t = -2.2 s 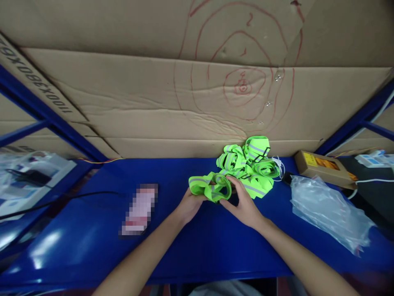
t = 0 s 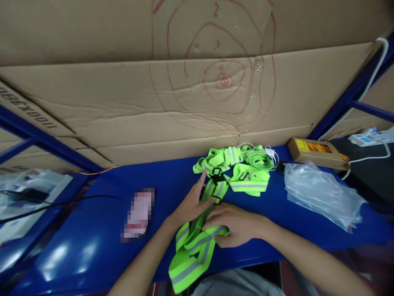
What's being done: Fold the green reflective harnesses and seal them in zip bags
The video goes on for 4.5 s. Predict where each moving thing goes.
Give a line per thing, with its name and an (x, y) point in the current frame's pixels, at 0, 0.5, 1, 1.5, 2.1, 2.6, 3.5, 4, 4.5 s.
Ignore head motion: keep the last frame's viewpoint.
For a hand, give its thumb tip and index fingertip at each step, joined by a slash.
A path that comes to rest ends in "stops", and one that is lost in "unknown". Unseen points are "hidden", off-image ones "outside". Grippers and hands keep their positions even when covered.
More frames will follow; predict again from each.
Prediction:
green reflective harness with black buckle: (198, 234) (200, 238) (203, 239) (206, 238) (205, 242) (214, 238) (216, 241) (220, 238) (223, 235)
left hand: (215, 201)/(207, 172) (209, 194)/(211, 175) (206, 194)/(215, 181) (210, 167)/(214, 166) (209, 193)/(207, 185) (208, 186)/(205, 185) (212, 198)/(210, 192) (212, 201)/(210, 196) (204, 222)/(215, 196)
right hand: (217, 240)/(204, 239) (217, 243)/(213, 250) (215, 194)/(215, 182) (222, 192)/(212, 186) (220, 191)/(216, 181) (214, 212)/(211, 186) (216, 203)/(213, 190) (230, 199)/(221, 198) (238, 200)/(228, 200)

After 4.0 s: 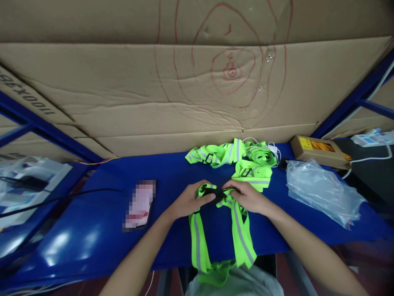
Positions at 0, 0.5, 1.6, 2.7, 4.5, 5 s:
green reflective harness with black buckle: (222, 230) (226, 227) (213, 225) (224, 229) (245, 183) (241, 181)
left hand: (215, 194)/(213, 189) (208, 214)/(218, 190) (188, 180)/(191, 181) (223, 196)/(225, 183) (120, 149)/(116, 144) (109, 153)/(104, 143)
right hand: (232, 193)/(223, 191) (240, 194)/(230, 194) (224, 186)/(212, 202) (230, 191)/(222, 170) unknown

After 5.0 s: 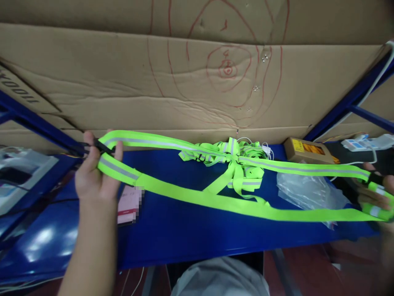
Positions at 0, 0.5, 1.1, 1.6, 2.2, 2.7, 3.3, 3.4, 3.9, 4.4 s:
green reflective harness with black buckle: (233, 181) (232, 185) (223, 190) (222, 189) (221, 191) (223, 200) (216, 195) (215, 193) (219, 200) (215, 209)
left hand: (95, 147)/(90, 136) (144, 154)/(146, 145) (200, 190)/(211, 174) (196, 191)/(213, 176) (213, 211)/(203, 164) (215, 220)/(221, 194) (187, 191)/(194, 164) (178, 181)/(197, 150) (202, 187)/(196, 161) (200, 207)/(212, 185)

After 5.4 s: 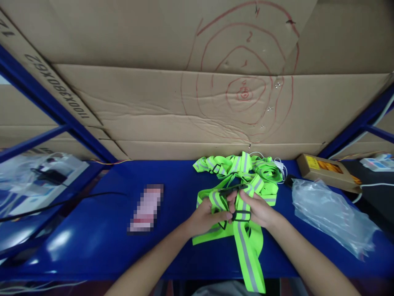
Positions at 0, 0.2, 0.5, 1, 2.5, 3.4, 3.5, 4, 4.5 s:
green reflective harness with black buckle: (235, 218) (236, 217) (233, 204) (230, 206) (237, 217) (236, 217) stops
left hand: (233, 217)/(231, 212) (236, 216)/(236, 212) (191, 196)/(183, 178) (170, 206)/(161, 189) (227, 252)/(235, 224) (225, 225)/(236, 208) (223, 225)/(234, 202) (214, 194)/(238, 199) (228, 224)/(237, 203)
right hand: (240, 191)/(230, 199) (238, 192)/(229, 200) (237, 187)/(230, 192) (234, 188)/(227, 193) (265, 214)/(255, 225) (246, 191)/(237, 198) (243, 195)/(234, 204) (245, 200)/(240, 203) (242, 194)/(234, 203)

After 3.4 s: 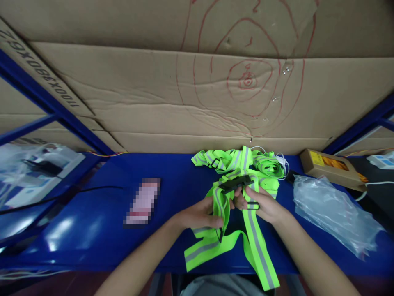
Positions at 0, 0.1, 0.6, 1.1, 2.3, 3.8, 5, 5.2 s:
green reflective harness with black buckle: (234, 215) (233, 215) (233, 215) (231, 216) (230, 224) (223, 224) (229, 224) (231, 225)
left hand: (221, 224)/(234, 205) (220, 223)/(232, 199) (210, 191)/(236, 196) (225, 223)/(236, 200) (217, 227)/(234, 223) (227, 207)/(223, 191) (231, 208)/(233, 201) (232, 210)/(238, 206)
right hand: (245, 188)/(236, 195) (242, 193)/(232, 201) (244, 198)/(238, 200) (241, 192)/(232, 200) (248, 214)/(239, 222) (226, 212)/(221, 179) (227, 199)/(224, 183) (227, 199)/(226, 186)

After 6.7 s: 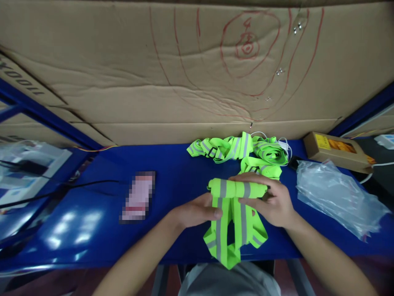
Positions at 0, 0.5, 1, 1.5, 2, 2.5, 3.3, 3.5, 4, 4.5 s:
green reflective harness with black buckle: (236, 212) (230, 211) (206, 194) (202, 173) (219, 188) (230, 215) (233, 201) (231, 204) (228, 203) (228, 196)
left hand: (220, 214)/(237, 206) (225, 198)/(231, 190) (186, 167)/(200, 159) (187, 157)/(189, 148) (212, 179)/(213, 168) (228, 198)/(229, 192) (229, 198)/(236, 193) (229, 200)/(234, 194) (230, 200)/(233, 194) (231, 194)/(231, 187)
right hand: (238, 200)/(233, 182) (248, 195)/(226, 186) (224, 220)/(211, 224) (231, 207)/(225, 197) (231, 191)/(226, 162) (227, 190)/(224, 178) (236, 183)/(233, 167) (235, 194)/(226, 177) (234, 195)/(220, 186) (232, 195)/(225, 174)

